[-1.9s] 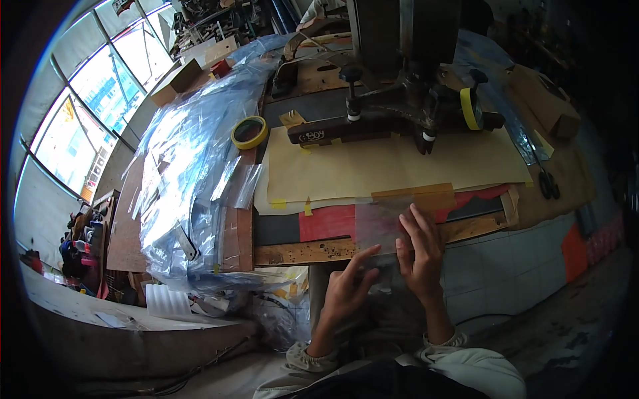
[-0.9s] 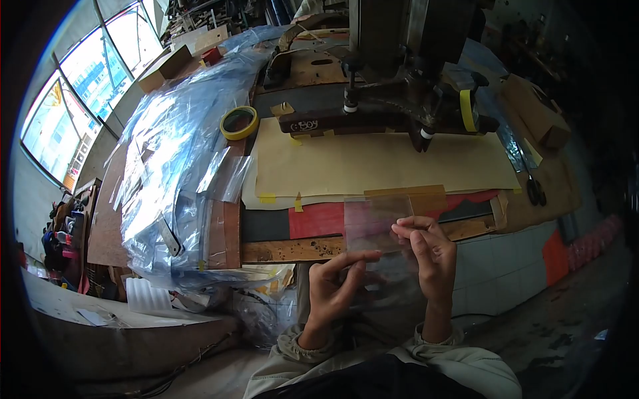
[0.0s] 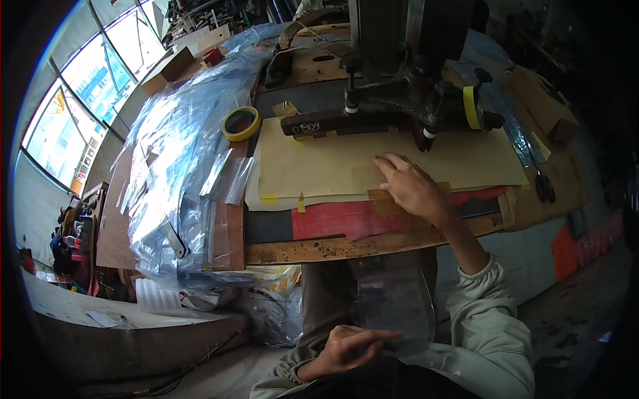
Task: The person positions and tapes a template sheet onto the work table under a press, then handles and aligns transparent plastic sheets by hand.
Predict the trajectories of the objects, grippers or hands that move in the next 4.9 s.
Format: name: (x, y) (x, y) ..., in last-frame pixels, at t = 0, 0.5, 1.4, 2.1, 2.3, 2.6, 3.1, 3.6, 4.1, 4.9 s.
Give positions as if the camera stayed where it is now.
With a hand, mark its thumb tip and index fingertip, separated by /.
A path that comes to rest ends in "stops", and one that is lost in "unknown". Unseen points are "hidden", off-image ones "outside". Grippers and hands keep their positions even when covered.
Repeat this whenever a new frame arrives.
long clear plastic sleeve: (389, 255) (385, 246) (392, 236) (390, 236) (390, 236) (390, 237) (386, 222) (385, 200) stops
left hand: (377, 344)/(396, 330) (375, 335)/(393, 321) (374, 309)/(388, 298) (378, 311)/(393, 296) (377, 312)/(393, 297) (377, 312)/(392, 297) (380, 281)/(392, 265) (376, 248)/(386, 235) (375, 248)/(385, 234) (371, 248)/(377, 235)
right hand: (382, 186)/(377, 160) (386, 187)/(381, 176) (363, 222)/(375, 180) (369, 216)/(381, 187) (369, 215)/(381, 186) (370, 216)/(383, 185) (363, 199)/(372, 171) (366, 168)/(376, 152) (368, 167)/(375, 155) (364, 164)/(371, 145)

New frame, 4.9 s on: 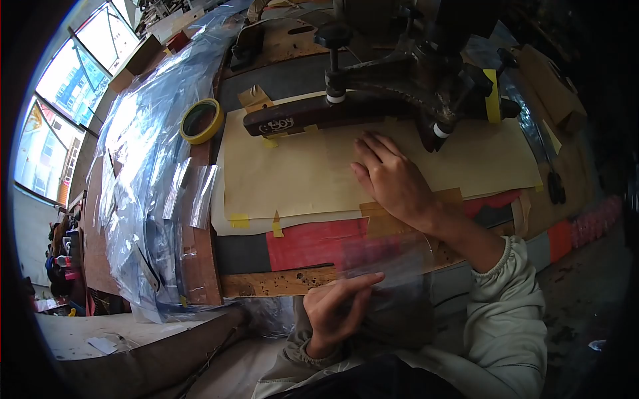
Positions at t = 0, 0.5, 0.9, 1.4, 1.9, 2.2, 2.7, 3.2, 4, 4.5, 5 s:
long clear plastic sleeve: (378, 219) (377, 219) (377, 219) (377, 219) (381, 222) (389, 245) (385, 250) (384, 249) (382, 250) stops
left hand: (365, 286)/(374, 275) (363, 285)/(374, 273) (363, 285)/(372, 274) (362, 283)/(372, 271) (364, 287)/(370, 269) (363, 290)/(366, 276) (362, 284)/(362, 283) stops
right hand: (355, 168)/(363, 142) (354, 166)/(361, 142) (354, 165)/(360, 142) (354, 165)/(360, 142) (377, 180)/(369, 156) (397, 295)/(402, 273) (398, 286)/(399, 270) stops

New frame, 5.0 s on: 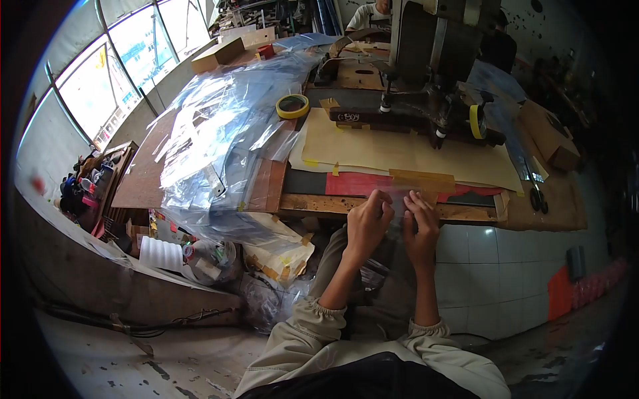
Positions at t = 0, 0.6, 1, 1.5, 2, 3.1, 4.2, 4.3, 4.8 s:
long clear plastic sleeve: (399, 182) (400, 181) (399, 181) (400, 182) (403, 185) (400, 212) (393, 247) (394, 246) (401, 243)
left hand: (387, 203)/(386, 200) (387, 203)/(386, 200) (387, 203)/(386, 201) (386, 203)/(386, 200) (389, 204)/(386, 200) (381, 259)/(386, 252) (376, 289)/(397, 281) (375, 288)/(396, 276) (377, 275)/(365, 238)

